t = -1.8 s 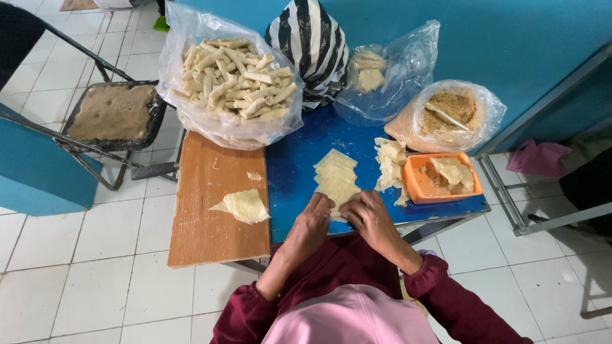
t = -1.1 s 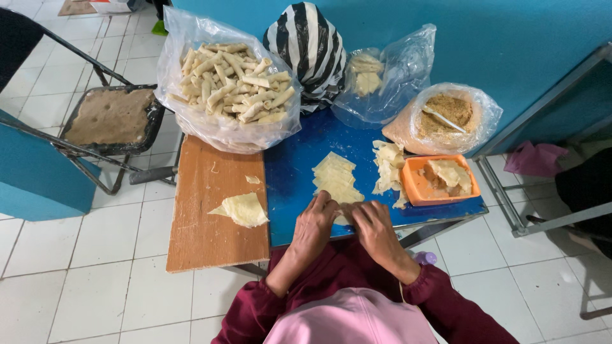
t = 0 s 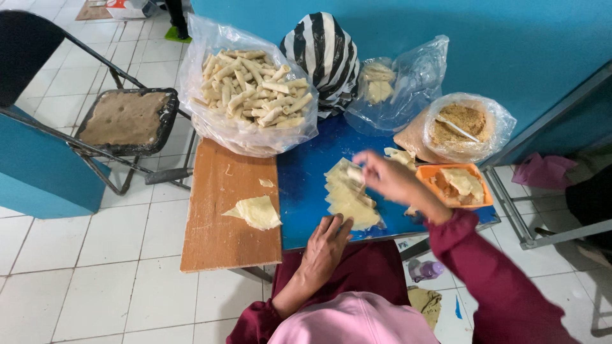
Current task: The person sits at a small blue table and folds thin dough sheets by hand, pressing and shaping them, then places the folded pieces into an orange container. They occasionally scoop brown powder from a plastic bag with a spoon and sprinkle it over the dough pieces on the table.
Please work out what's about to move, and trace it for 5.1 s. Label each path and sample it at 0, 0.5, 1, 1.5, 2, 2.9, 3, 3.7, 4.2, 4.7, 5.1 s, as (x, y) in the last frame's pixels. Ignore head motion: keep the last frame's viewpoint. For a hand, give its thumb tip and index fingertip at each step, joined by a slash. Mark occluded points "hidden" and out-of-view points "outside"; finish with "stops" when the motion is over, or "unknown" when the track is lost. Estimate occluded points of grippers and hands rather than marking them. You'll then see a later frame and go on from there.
white plastic spoon: (457, 129) (451, 126) (446, 124) (457, 128) (449, 128) (399, 179) (372, 207) (373, 217) (415, 177) (461, 131) (461, 131)
left hand: (351, 238)/(351, 218) (351, 241)/(355, 221) (349, 241)/(352, 222) (348, 242)/(350, 222) (347, 242)/(351, 222) (334, 230)/(332, 219) (334, 226)/(326, 218) (334, 220)/(332, 222) (345, 227)/(341, 214) (344, 236)/(342, 214) (346, 237)/(344, 214)
right hand: (359, 175)/(353, 160) (431, 96)/(423, 89) (452, 125)/(447, 120) (457, 125)/(453, 123) (448, 125)/(445, 120) (414, 187)/(409, 181) (385, 212)/(381, 207) (389, 226)/(383, 219) (454, 127)/(454, 116) (374, 225)/(375, 214) (370, 227)/(362, 213)

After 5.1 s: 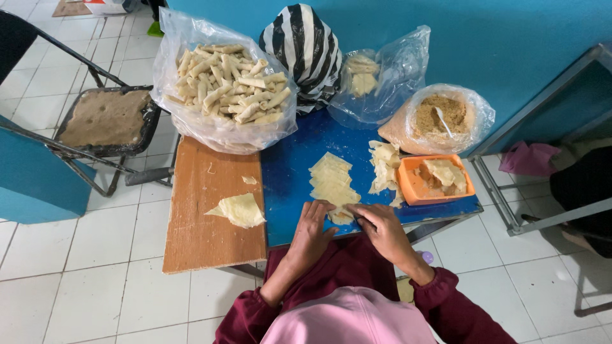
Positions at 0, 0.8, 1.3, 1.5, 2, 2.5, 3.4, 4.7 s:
white plastic spoon: (444, 120) (444, 120) (444, 120) (444, 120) (444, 120) (444, 120) (444, 120) (465, 128)
thin pale dough wrapper: (341, 214) (342, 208) (340, 211) (339, 211) (340, 208) (338, 187) (262, 54) hidden
left hand: (335, 231)/(333, 208) (333, 211)/(333, 212) (331, 215)/(333, 214) (330, 212)/(334, 212) (327, 208)/(329, 207) (325, 235)/(334, 216) (341, 230)/(342, 212) (343, 231)/(341, 213)
right hand: (358, 220)/(350, 207) (349, 208)/(346, 203) (344, 216)/(344, 210) (344, 211)/(344, 207) (347, 213)/(342, 205) (355, 200)/(333, 181) (330, 70)/(322, 40) (478, 133)/(478, 129)

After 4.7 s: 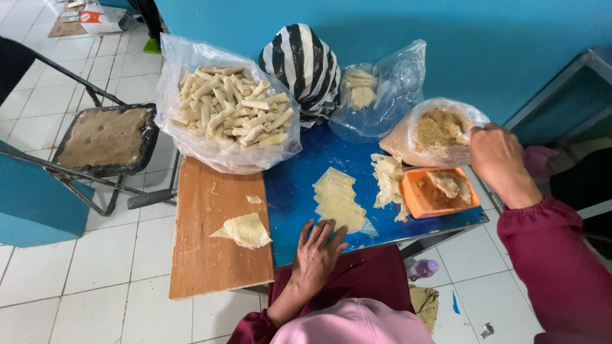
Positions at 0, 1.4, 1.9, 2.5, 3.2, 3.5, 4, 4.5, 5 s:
white plastic spoon: (464, 137) (369, 209) (357, 216) (361, 213) (448, 138) stops
left hand: (347, 245)/(344, 226) (317, 225)/(322, 213) (317, 229)/(335, 213) (325, 222)/(318, 215) (326, 218)/(328, 219) (330, 219)/(329, 219) (335, 221)/(334, 212) (342, 239)/(339, 217) (330, 214)/(335, 214)
right hand: (477, 140)/(476, 136) (387, 219)/(381, 212) (377, 223)/(370, 216) (374, 217)/(369, 211) (432, 149)/(429, 134) (367, 223)/(366, 215) (362, 229)/(353, 217) (353, 227)/(351, 220) (348, 213)/(345, 208)

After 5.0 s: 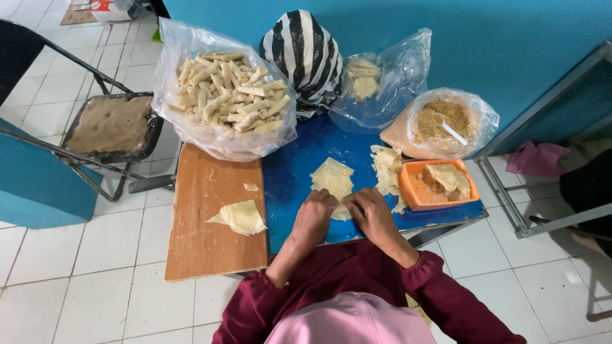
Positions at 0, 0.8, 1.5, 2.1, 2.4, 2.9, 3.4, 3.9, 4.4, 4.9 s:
white plastic spoon: (454, 133) (454, 133) (454, 133) (454, 133) (454, 133) (454, 133) (454, 133) (452, 130) (450, 127) (439, 132)
thin pale dough wrapper: (340, 206) (339, 209) (336, 207) (335, 206) (337, 204) (344, 190) (347, 178) hidden hidden hidden
left hand: (329, 206)/(334, 206) (335, 209)/(334, 206) (327, 210)/(328, 209) (316, 209)/(319, 205) (335, 208)/(332, 201) (333, 223)/(336, 209) (336, 226)/(338, 209) (320, 222)/(330, 204) (314, 210)/(313, 205) (327, 210)/(332, 206)
right hand: (348, 205)/(345, 200) (343, 212)/(342, 207) (341, 210)/(339, 202) (340, 207)/(339, 201) (342, 205)/(340, 197) (358, 199)/(338, 184) (342, 177)/(335, 158) (403, 100)/(395, 88) (456, 136)/(462, 130) (452, 140)/(453, 135)

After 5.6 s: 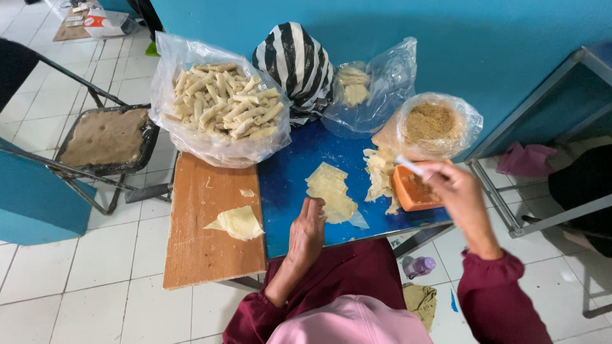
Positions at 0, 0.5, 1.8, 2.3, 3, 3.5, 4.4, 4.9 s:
white plastic spoon: (407, 164) (350, 209) (440, 126) (429, 135) stops
left hand: (322, 217)/(322, 204) (319, 219)/(309, 212) (324, 216)/(318, 201) (324, 215)/(318, 198) (336, 228)/(329, 208) (327, 204)/(328, 203) stops
right hand: (425, 178)/(422, 169) (370, 215)/(366, 208) (428, 144)/(425, 132) (356, 212)/(359, 201) (351, 213)/(345, 205) (341, 204)/(337, 200) (335, 205)/(334, 200) (332, 206)/(333, 198)

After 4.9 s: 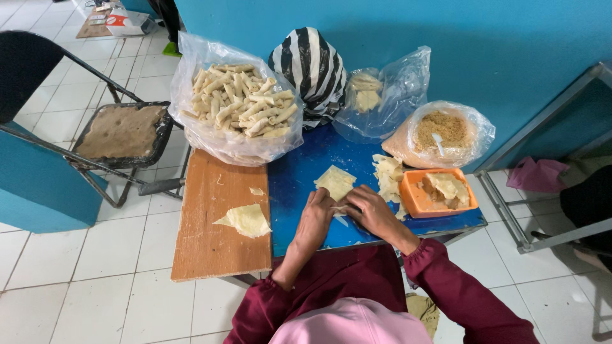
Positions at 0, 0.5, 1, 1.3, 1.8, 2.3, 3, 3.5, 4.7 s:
white plastic spoon: (439, 143) (439, 143) (439, 143) (439, 143) (440, 143) (440, 143) (448, 145) (449, 142) (379, 189)
thin pale dough wrapper: (338, 205) (337, 206) (336, 182) (337, 184) hidden hidden hidden hidden hidden
left hand: (332, 209)/(332, 207) (332, 211)/(332, 202) (330, 225)/(333, 210) (334, 225)/(335, 211) (344, 228)/(344, 210) (329, 212)/(325, 205) (321, 205)/(318, 201) (321, 200)/(320, 197) (325, 206)/(323, 206)
right hand: (339, 210)/(340, 202) (352, 210)/(342, 199) (348, 188)/(326, 169) (339, 190)/(324, 172) (358, 80)/(350, 51) (439, 155)/(447, 144) (473, 155)/(466, 150) (476, 151)/(471, 145) (403, 197)/(401, 193)

